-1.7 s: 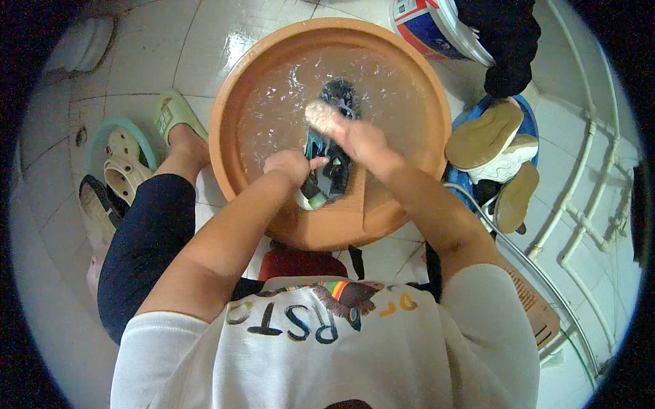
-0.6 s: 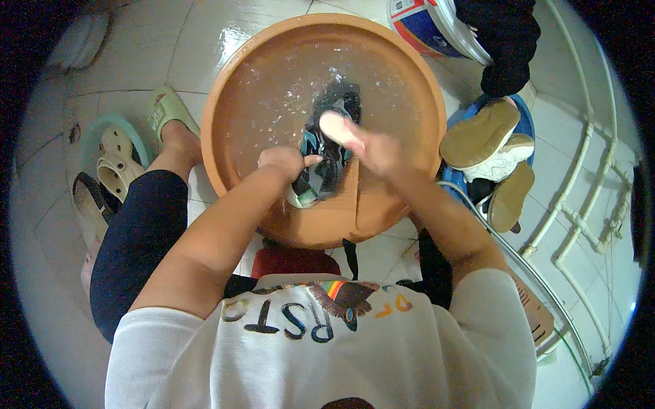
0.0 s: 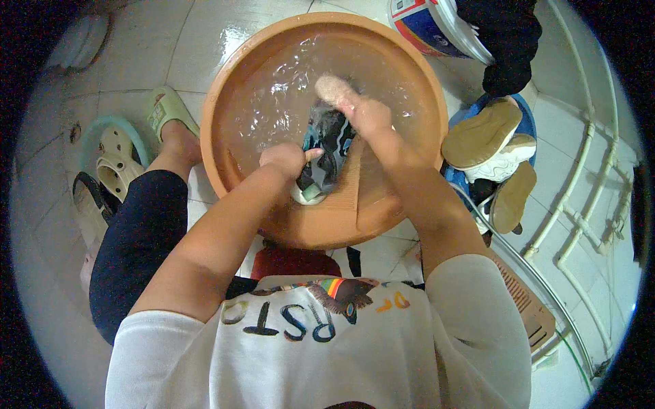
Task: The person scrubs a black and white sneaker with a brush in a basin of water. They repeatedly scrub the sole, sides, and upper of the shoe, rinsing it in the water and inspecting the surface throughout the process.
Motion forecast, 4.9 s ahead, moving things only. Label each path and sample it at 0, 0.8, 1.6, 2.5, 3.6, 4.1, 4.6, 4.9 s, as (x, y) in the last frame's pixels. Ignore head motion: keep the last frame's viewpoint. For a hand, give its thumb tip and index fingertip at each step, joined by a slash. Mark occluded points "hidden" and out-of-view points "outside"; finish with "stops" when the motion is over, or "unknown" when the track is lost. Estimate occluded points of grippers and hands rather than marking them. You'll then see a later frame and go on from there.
black and white sneaker: (326, 146) (340, 135) (318, 125) (317, 122) (314, 124) (323, 122) (295, 133) (306, 127)
peach scrub brush: (337, 94) (344, 79) (377, 130) (366, 106) (388, 129) (381, 115) (364, 123) (386, 117)
left hand: (320, 154)/(295, 160) (324, 171)/(344, 159) (358, 166)/(344, 157) (346, 144)/(348, 151) (358, 169)/(340, 159) (331, 99)/(338, 107) (342, 118)/(353, 125) (356, 155)/(331, 140)
right hand: (341, 107)/(348, 96) (344, 95)/(352, 77) (376, 127)/(381, 123) (373, 116)/(375, 115) (377, 137)/(383, 134) (373, 125)/(375, 115) (360, 140)/(362, 124) (386, 128)/(386, 119)

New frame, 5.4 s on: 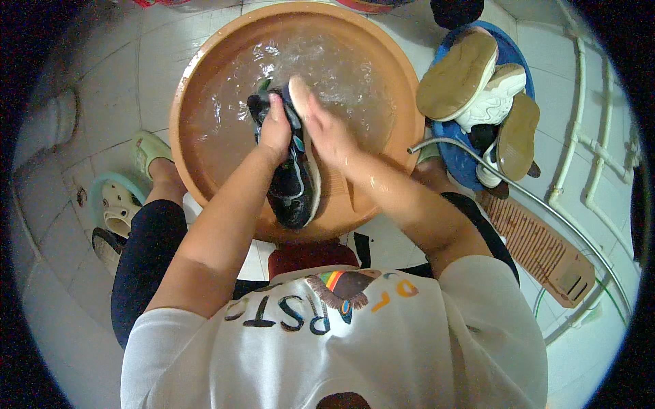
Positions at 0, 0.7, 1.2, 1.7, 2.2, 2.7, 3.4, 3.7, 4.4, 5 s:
black and white sneaker: (292, 162) (296, 156) (289, 158) (310, 156) (301, 154) (295, 153) (300, 144) (301, 145) (296, 139) (292, 132)
peach scrub brush: (302, 100) (278, 101) (341, 85) (307, 87) (321, 60) (300, 78) (353, 86) (315, 77) (283, 92) (313, 72)
left hand: (271, 93)/(290, 106) (258, 96)/(286, 102) (284, 107)/(291, 113) (284, 109)/(282, 124) (285, 112)/(266, 127) (260, 101)/(259, 103) (306, 135)/(271, 92) (303, 135)/(268, 99) (286, 129)/(262, 96) (284, 126)/(260, 96)
right hand: (311, 119)/(311, 103) (289, 118)/(294, 111) (342, 100)/(348, 88) (311, 109)/(314, 85) (321, 78)/(328, 63) (310, 100)/(312, 75) (351, 98)/(350, 81) (317, 98)/(321, 78) (295, 109)/(292, 88) (317, 94)/(323, 82)

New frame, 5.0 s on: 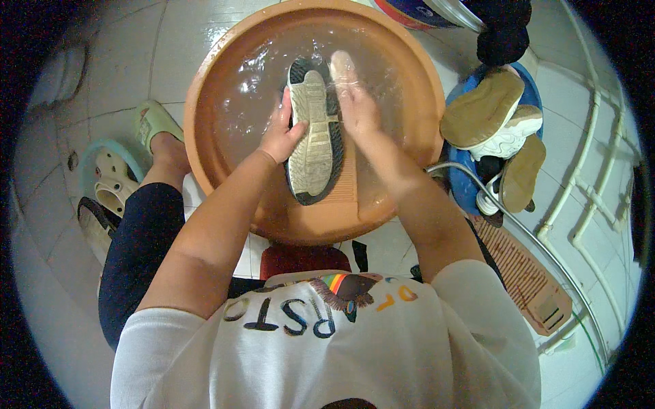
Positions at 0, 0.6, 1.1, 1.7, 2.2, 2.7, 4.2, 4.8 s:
black and white sneaker: (312, 131) (313, 131) (309, 132) (319, 151) (318, 152) (321, 147) (390, 188) (385, 194)
peach scrub brush: (344, 74) (335, 107) (335, 123) (356, 91) (322, 82) (342, 63) (450, 172) (408, 213)
left hand: (305, 123)/(287, 87) (304, 124)/(285, 88) (311, 113)/(290, 85) (321, 123)/(299, 99) (322, 122)/(296, 98) (323, 121)/(298, 97) (391, 166)/(393, 166) (389, 203)/(397, 170)
right hand: (344, 97)/(351, 86) (338, 121)/(341, 98) (341, 139)/(345, 115) (356, 112)/(363, 97) (331, 98)/(340, 90) (345, 78)/(352, 72) (442, 158)/(428, 162) (429, 245)/(460, 191)

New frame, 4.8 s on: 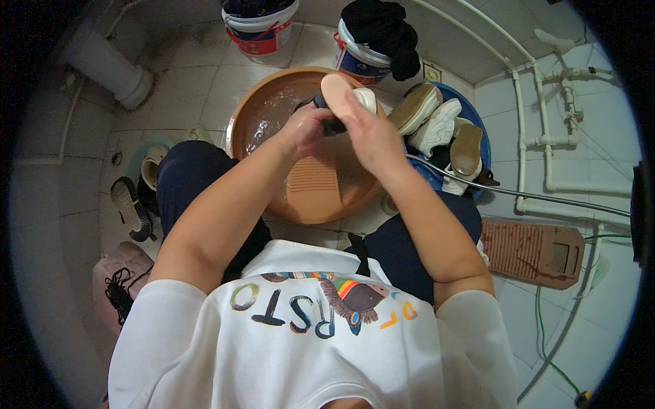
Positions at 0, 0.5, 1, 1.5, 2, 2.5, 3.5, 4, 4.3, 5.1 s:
black and white sneaker: (336, 115) (369, 108) (359, 82) (350, 73) (331, 82) (322, 88) (316, 121) (330, 115) (329, 86) (305, 78)
peach scrub brush: (339, 98) (367, 80) (394, 64) (392, 55) (367, 59) (355, 57) (330, 108) (347, 96) (358, 62) (344, 55)
left hand: (336, 111)/(340, 105) (358, 141)/(366, 123) (313, 80)/(333, 88) (303, 68)/(313, 66) (283, 64)/(295, 56) (287, 51)/(306, 49) (257, 41)/(271, 47) (272, 72)/(280, 78) (281, 79)/(303, 93) (291, 40)/(325, 36)
right hand: (355, 111)/(360, 89) (397, 85)/(367, 95) (380, 86)/(392, 67) (374, 103)/(398, 52) (355, 118)/(376, 55) (348, 121)/(363, 57) (330, 137)/(333, 105) (339, 117)/(348, 88) (348, 103)/(365, 60) (332, 117)/(352, 48)

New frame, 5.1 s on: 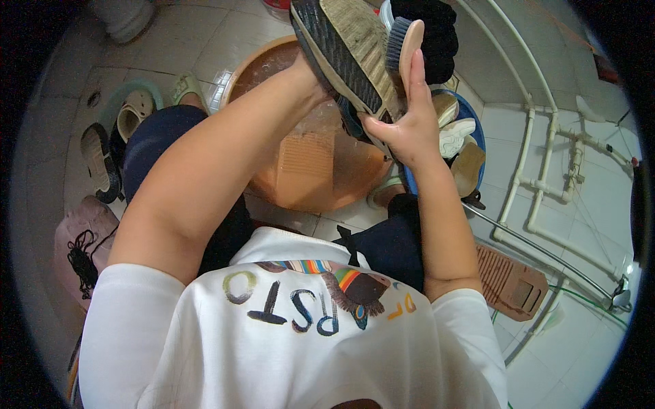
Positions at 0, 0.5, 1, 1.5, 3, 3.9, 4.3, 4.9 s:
black and white sneaker: (350, 63) (361, 97) (331, 102) (353, 82) (379, 70) (387, 77) (393, 72) (366, 60)
peach scrub brush: (407, 55) (392, 78) (347, 95) (386, 69) (424, 103) (455, 73) (460, 70) (406, 65)
left hand: (350, 13)/(391, 24) (305, 18)/(321, 37) (304, 18)/(316, 32) (311, 37)/(318, 49) (361, 14)/(387, 31) (373, 40)/(384, 54) (379, 42)/(390, 58) (386, 30)/(328, 8)
right hand: (367, 118)/(419, 52) (364, 106)/(396, 68) (337, 124)/(349, 90) (367, 99)/(390, 63) (434, 53)/(430, 54) (439, 67)/(401, 59) (434, 69)/(404, 60) (386, 83)/(398, 85)

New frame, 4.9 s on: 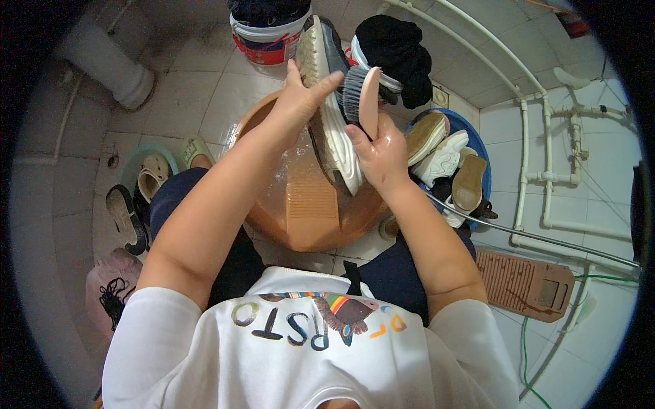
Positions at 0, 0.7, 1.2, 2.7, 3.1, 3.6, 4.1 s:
black and white sneaker: (330, 107) (332, 145) (329, 153) (334, 140) (320, 146) stops
peach scrub brush: (364, 102) (379, 82) (372, 80) (399, 67) (350, 82) (389, 86) (354, 84)
left hand: (338, 76)/(292, 65) (328, 117)/(335, 92) (326, 130)/(336, 100) (343, 114)/(337, 93) (329, 106)/(319, 94) (327, 110)/(317, 95) (331, 107)/(326, 93)
right hand: (347, 125)/(364, 122) (372, 110)/(379, 80) (375, 107)/(380, 82) (380, 96)/(407, 66) (368, 109)/(377, 79) (379, 106)/(387, 82) (363, 115)/(373, 80)

